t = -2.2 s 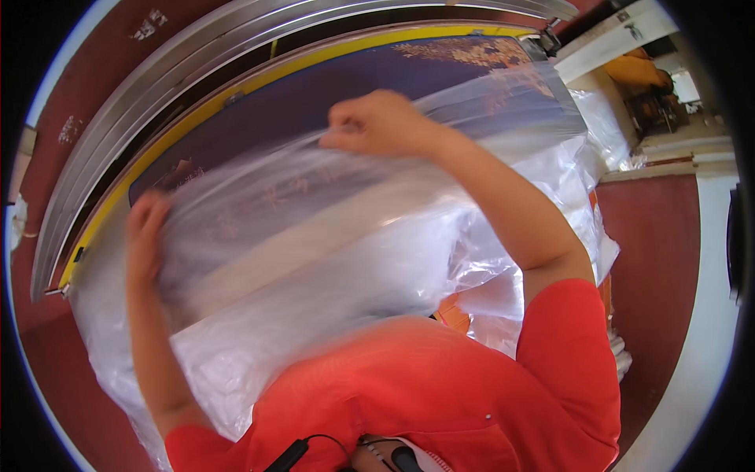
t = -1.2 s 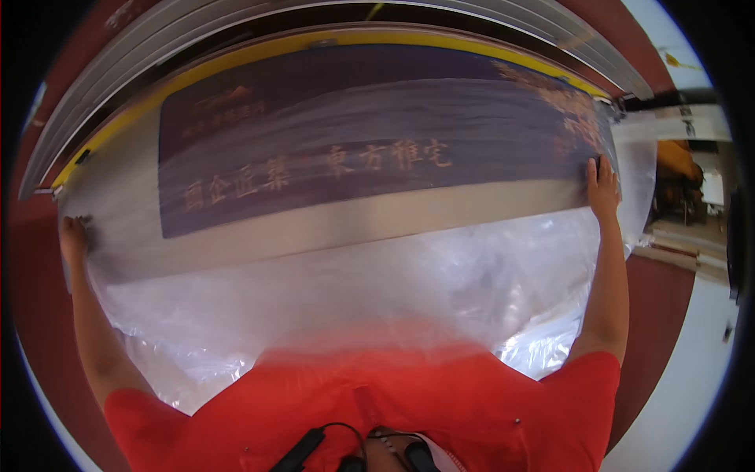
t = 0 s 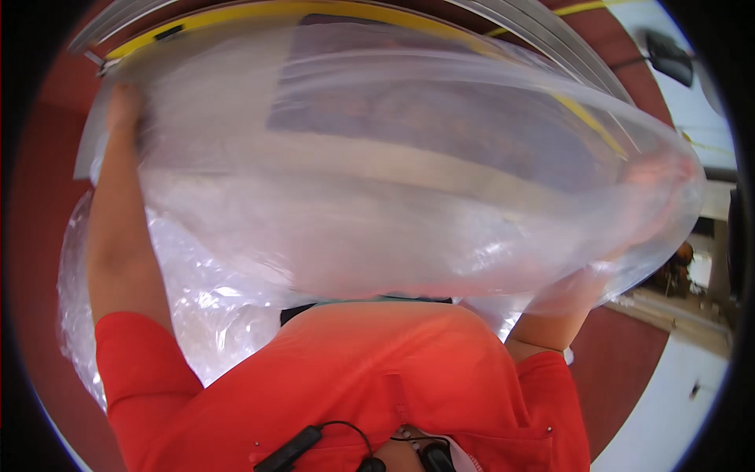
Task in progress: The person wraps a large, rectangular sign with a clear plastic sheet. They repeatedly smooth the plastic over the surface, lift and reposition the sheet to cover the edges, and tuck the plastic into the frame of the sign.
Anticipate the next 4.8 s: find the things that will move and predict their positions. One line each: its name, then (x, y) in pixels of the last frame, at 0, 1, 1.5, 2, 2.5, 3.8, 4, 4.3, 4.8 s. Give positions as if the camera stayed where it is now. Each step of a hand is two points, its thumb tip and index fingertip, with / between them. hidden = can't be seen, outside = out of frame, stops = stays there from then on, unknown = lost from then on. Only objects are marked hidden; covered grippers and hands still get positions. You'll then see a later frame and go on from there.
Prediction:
large clear plastic sheet: (383, 189) (422, 189) (445, 163) (422, 150) (408, 145) (458, 208) (479, 219) (492, 221) (418, 191)
left hand: (135, 83)/(129, 88) (113, 103)/(108, 111) (91, 110)/(98, 112) (113, 72)/(108, 80) (115, 60)/(110, 72) (412, 61)/(400, 54) (533, 127)/(525, 119) (556, 138)/(542, 134) (138, 122)/(150, 105)
right hand: (667, 192)/(648, 176) (576, 159)/(595, 152) (595, 142)/(600, 140) (603, 147)/(600, 154) (603, 129)/(599, 137) (450, 191)/(474, 139) (467, 206)/(502, 161) (481, 220)/(514, 182) (480, 130)/(481, 122)

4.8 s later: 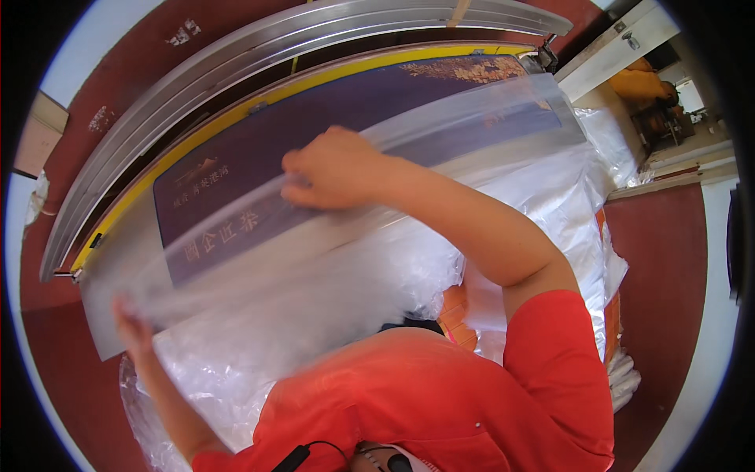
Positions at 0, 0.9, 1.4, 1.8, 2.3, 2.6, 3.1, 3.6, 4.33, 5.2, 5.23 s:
large clear plastic sheet: (319, 254) (361, 242) (270, 288) (235, 316) (234, 319) (189, 344) (276, 302) (314, 298) (314, 271) (300, 241) (299, 230)
left hand: (118, 311)/(119, 294) (96, 300)/(91, 298) (98, 295)/(96, 298) (94, 277)/(99, 283) (99, 289)/(103, 292) (100, 279)/(103, 278) (101, 284)/(100, 283) (102, 285)/(100, 287) (100, 298)/(101, 305) (88, 276)/(89, 279) (88, 263)/(89, 267)
right hand: (298, 189)/(305, 173) (561, 142)/(574, 132) (505, 107)/(514, 82) (360, 75)/(362, 46) (194, 369)/(181, 352) (155, 395)/(173, 397) (623, 161)/(620, 158) (663, 150)/(667, 142) (428, 123)/(429, 89) (454, 70)/(462, 76) (454, 59)/(463, 65)

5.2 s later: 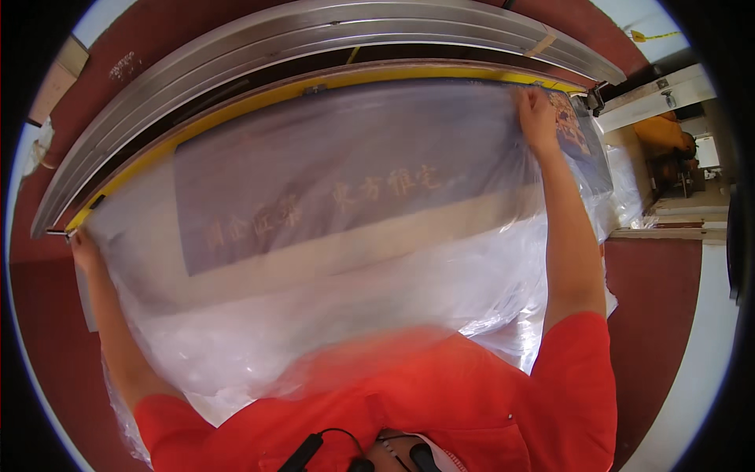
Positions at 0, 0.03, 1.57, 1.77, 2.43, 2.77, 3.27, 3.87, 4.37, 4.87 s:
large clear plastic sheet: (330, 236) (332, 225) (352, 238) (365, 257) (310, 268) (318, 280) (364, 270) (331, 282) (310, 290) (301, 311)
left hand: (81, 234)/(82, 236) (82, 220)/(83, 224) (258, 107)/(254, 102) (420, 113)/(409, 113) (110, 222)/(103, 225) (109, 216)/(102, 220) (115, 217)/(111, 218) (114, 269)/(115, 274) (114, 282)/(117, 286) (91, 338)/(94, 332)
right hand: (519, 98)/(523, 104) (521, 87)/(525, 94) (434, 106)/(435, 109) (438, 104)/(443, 110) (540, 208)/(543, 200) (501, 283)/(493, 270) (618, 159)/(633, 139) (410, 198)/(416, 145) (391, 184)/(399, 147) (400, 131)/(409, 129)

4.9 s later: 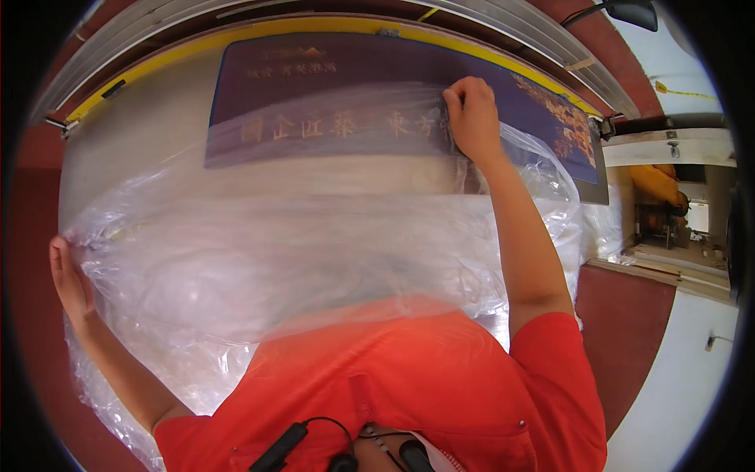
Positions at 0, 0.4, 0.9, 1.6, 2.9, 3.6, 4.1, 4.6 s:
large clear plastic sheet: (324, 230) (329, 166) (319, 162) (305, 172) (233, 269) (407, 210) (341, 212) (278, 231)
left hand: (62, 243)/(66, 236) (133, 60)/(132, 69) (138, 68)/(141, 77) (109, 98)/(113, 108) unknown
right hand: (453, 89)/(459, 91) (505, 47)/(512, 56) (521, 63)/(513, 68) (488, 53)/(488, 67) (460, 255)/(460, 259) (592, 208)/(601, 201) (571, 137)/(583, 131) (371, 273)/(338, 245)

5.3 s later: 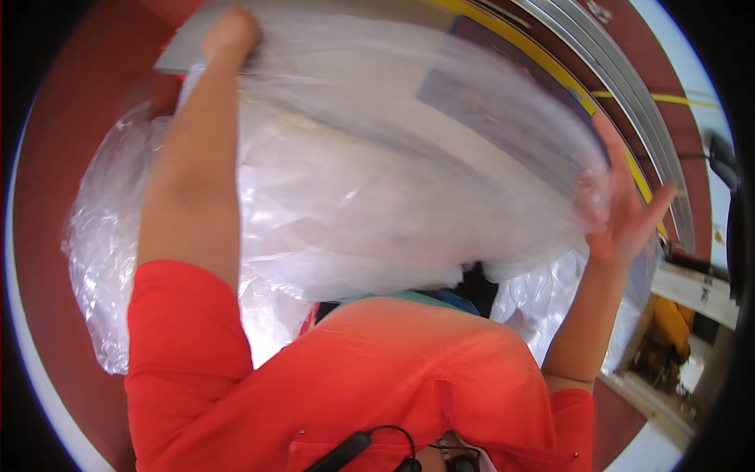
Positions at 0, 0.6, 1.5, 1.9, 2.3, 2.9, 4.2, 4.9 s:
large clear plastic sheet: (401, 171) (578, 247) (499, 209) (487, 202) (500, 193) (499, 156) (504, 181) (388, 183)
left hand: (242, 13)/(231, 18) (229, 16)/(216, 21) (209, 26)/(194, 37) (204, 28)/(196, 40) (123, 76)/(139, 63) outside outside (215, 25)/(203, 29)

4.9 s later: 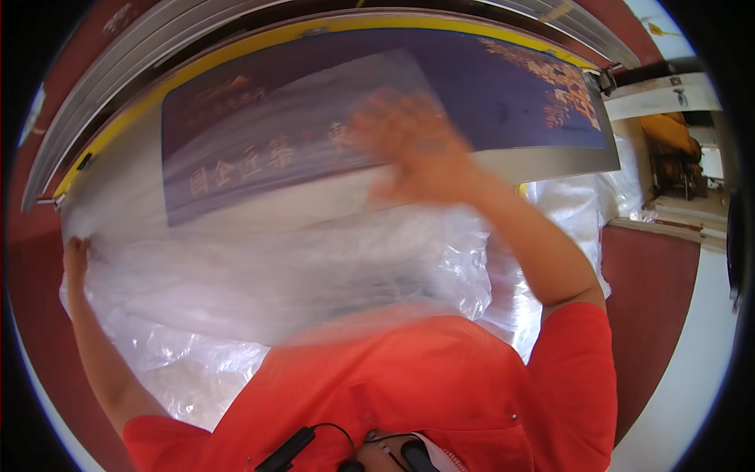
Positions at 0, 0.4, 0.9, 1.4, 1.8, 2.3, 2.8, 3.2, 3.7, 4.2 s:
large clear plastic sheet: (289, 224) (289, 221) (293, 216) (276, 201) (299, 175) (295, 195) (267, 196) (296, 177) (186, 250) (194, 324)
left hand: (83, 236)/(80, 243) (92, 209)/(91, 217) (89, 237)/(93, 238) (73, 198)/(72, 198) (103, 124)/(105, 142) (61, 198)/(64, 194) (228, 323)/(221, 315) (235, 247)/(232, 243) (141, 369)/(137, 367) (83, 266)/(75, 251)
right hand: (392, 166)/(384, 114) (444, 104)/(454, 102) (438, 42)/(459, 33) (468, 40)/(479, 50) (484, 19)/(492, 45) (515, 26)/(503, 35) outside/(505, 2) (566, 192)/(557, 187) (511, 231)/(515, 234) (536, 242)/(547, 252)

